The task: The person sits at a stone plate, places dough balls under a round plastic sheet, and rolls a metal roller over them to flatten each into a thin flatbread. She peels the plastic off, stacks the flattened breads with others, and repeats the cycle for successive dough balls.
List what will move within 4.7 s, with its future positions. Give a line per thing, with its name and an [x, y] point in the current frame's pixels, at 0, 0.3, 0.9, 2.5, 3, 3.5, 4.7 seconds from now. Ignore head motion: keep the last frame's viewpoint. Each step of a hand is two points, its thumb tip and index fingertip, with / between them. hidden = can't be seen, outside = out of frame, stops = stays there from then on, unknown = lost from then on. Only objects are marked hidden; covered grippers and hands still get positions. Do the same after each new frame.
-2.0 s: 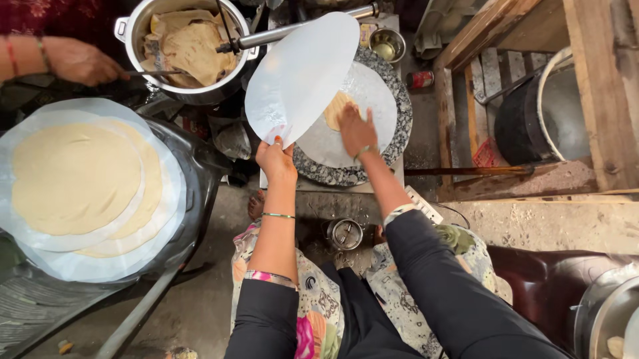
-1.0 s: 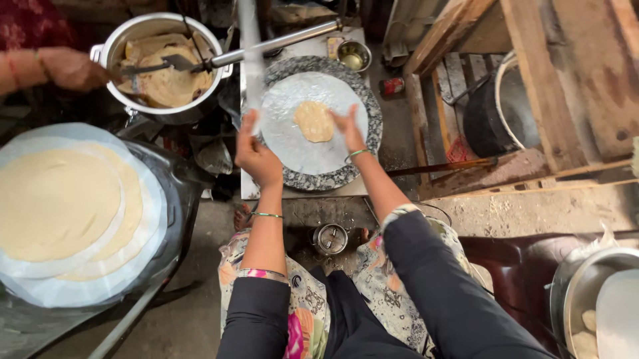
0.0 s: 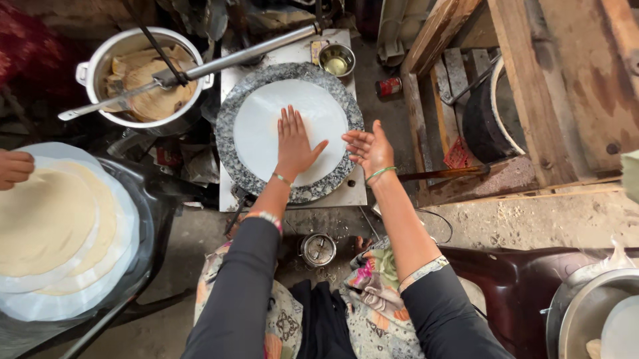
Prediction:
round translucent plastic sheet: [290, 132] [291, 131] [297, 139] [302, 140] stops
flattened dough round: [296, 128] [298, 124] [305, 143] [304, 137] stops
metal roller with handle frame: [255, 51] [255, 51] [255, 51] hidden hidden [289, 64] [294, 142]
left hand: [328, 139]/[295, 108] [335, 135]/[300, 102] [331, 163]/[308, 127] unknown
right hand: [379, 121]/[350, 135] [386, 117]/[355, 131] [356, 144]/[345, 155] [322, 136]/[335, 135] [332, 128]/[342, 126] [424, 156]/[424, 158] [440, 199]/[441, 200]

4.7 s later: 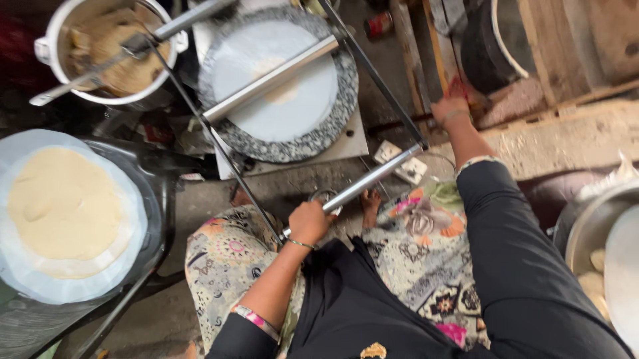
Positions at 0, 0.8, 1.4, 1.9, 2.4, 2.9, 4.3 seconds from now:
metal roller with handle frame: [272, 79] [272, 91] [279, 82] [277, 76] [279, 76] [280, 76] [290, 86]
left hand: [336, 216]/[321, 209] [349, 220]/[332, 212] [350, 209]/[332, 209] [347, 203]/[327, 205] [348, 203]/[327, 204] [350, 204]/[330, 206] [364, 207]/[343, 208]
right hand: [434, 107]/[436, 110] [480, 160]/[478, 152] [464, 157]/[463, 149] [470, 161]/[472, 152] [472, 155]/[471, 147] [471, 152]/[470, 149] [481, 153]/[486, 138]

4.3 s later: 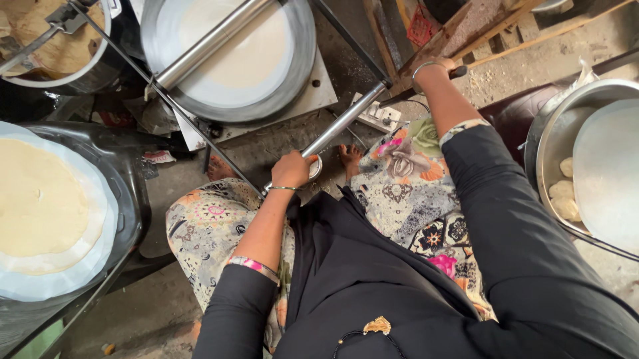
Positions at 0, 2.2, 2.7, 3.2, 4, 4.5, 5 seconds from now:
round translucent plastic sheet: [226, 50] [226, 50] [226, 50] [226, 50] [255, 13] [232, 8] outside
metal roller with handle frame: [212, 40] hidden hidden outside stops
round speckled stone plate: [229, 52] [227, 1] outside stops
rusty metal lever rod: [419, 88] outside stops
right hand: [420, 83]/[424, 67] [273, 44]/[282, 23] [268, 42]/[285, 9] outside/[302, 1] outside [239, 19]/[240, 15] [234, 8]/[233, 1]

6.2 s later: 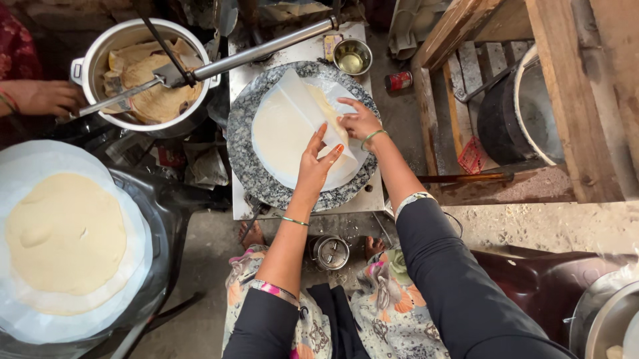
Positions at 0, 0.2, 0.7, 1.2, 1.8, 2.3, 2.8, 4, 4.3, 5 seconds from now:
round translucent plastic sheet: [300, 125] [301, 124] [283, 135] [231, 153] [177, 131] [146, 94] [230, 124] [326, 107] [329, 120] [332, 117]
round translucent plastic sheet: [339, 105] [339, 105] [331, 134] [323, 136] [324, 125] [327, 63] [176, 59] [81, 238] stops
flattened dough round: [298, 128] [298, 128] [298, 128] [313, 131] [313, 124] [316, 74] [148, 74] [71, 241] stops
left hand: [340, 150]/[327, 124] [340, 151]/[326, 125] [289, 151]/[270, 140] [203, 178]/[191, 163] [171, 166]/[153, 149] [198, 135]/[177, 118] [232, 132]/[218, 122] [299, 145]/[277, 130] [310, 146]/[293, 139] [315, 146]/[302, 143]
right hand: [336, 120]/[337, 104] [339, 132]/[334, 109] [349, 136]/[346, 106] [363, 114]/[363, 105] [362, 101]/[382, 103] [373, 31]/[369, 28] outside [377, 122]/[377, 121] [374, 132]/[377, 134] [372, 71]/[383, 67]

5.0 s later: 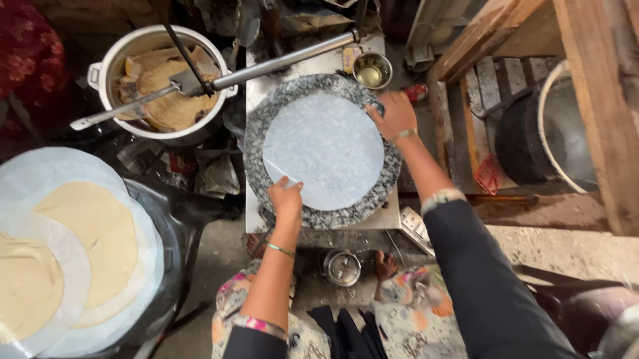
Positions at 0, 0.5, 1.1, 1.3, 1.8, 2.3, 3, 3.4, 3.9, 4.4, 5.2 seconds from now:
left hand: [302, 183]/[288, 178] [292, 173]/[286, 180] [279, 168]/[290, 180] [277, 167]/[285, 175] [256, 169]/[264, 177] [272, 192]/[276, 195] [282, 238]/[284, 235] [282, 252]/[285, 247] [290, 265]/[290, 257] [303, 272]/[301, 261] outside
right hand: [366, 105]/[380, 100] [352, 55]/[356, 62] [315, 203]/[312, 170] [319, 143]/[336, 116] [336, 186]/[350, 148] [594, 316]/[595, 337] outside outside outside outside outside

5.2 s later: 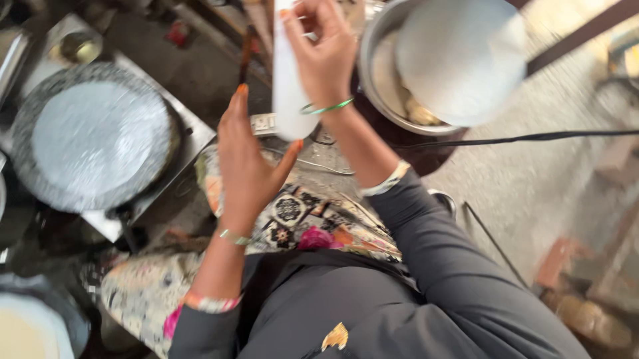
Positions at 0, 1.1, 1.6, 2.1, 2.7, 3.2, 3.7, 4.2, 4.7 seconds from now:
round translucent plastic sheet: [296, 75] [48, 130] [57, 144] [40, 160] [16, 158] outside [6, 155] [15, 150] outside
small dough ball: hidden hidden hidden [419, 98] [158, 51] [56, 127] [76, 122] [79, 112] [68, 110]
left hand: [280, 138]/[235, 96] [60, 175]/[61, 168] [58, 185]/[54, 179] [65, 187]/[54, 182] [44, 189]/[35, 186] [27, 192]/[21, 190] [31, 189]/[23, 186] [38, 183]/[30, 182] [24, 189]/[22, 187]
right hand: [291, 17]/[296, 20] [119, 136]/[136, 131] [391, 112]/[418, 106] [404, 96]/[429, 94] [163, 37]/[156, 44] [62, 142]/[46, 114] [58, 126]/[52, 110] [88, 122]/[66, 118] [47, 142]/[31, 118]

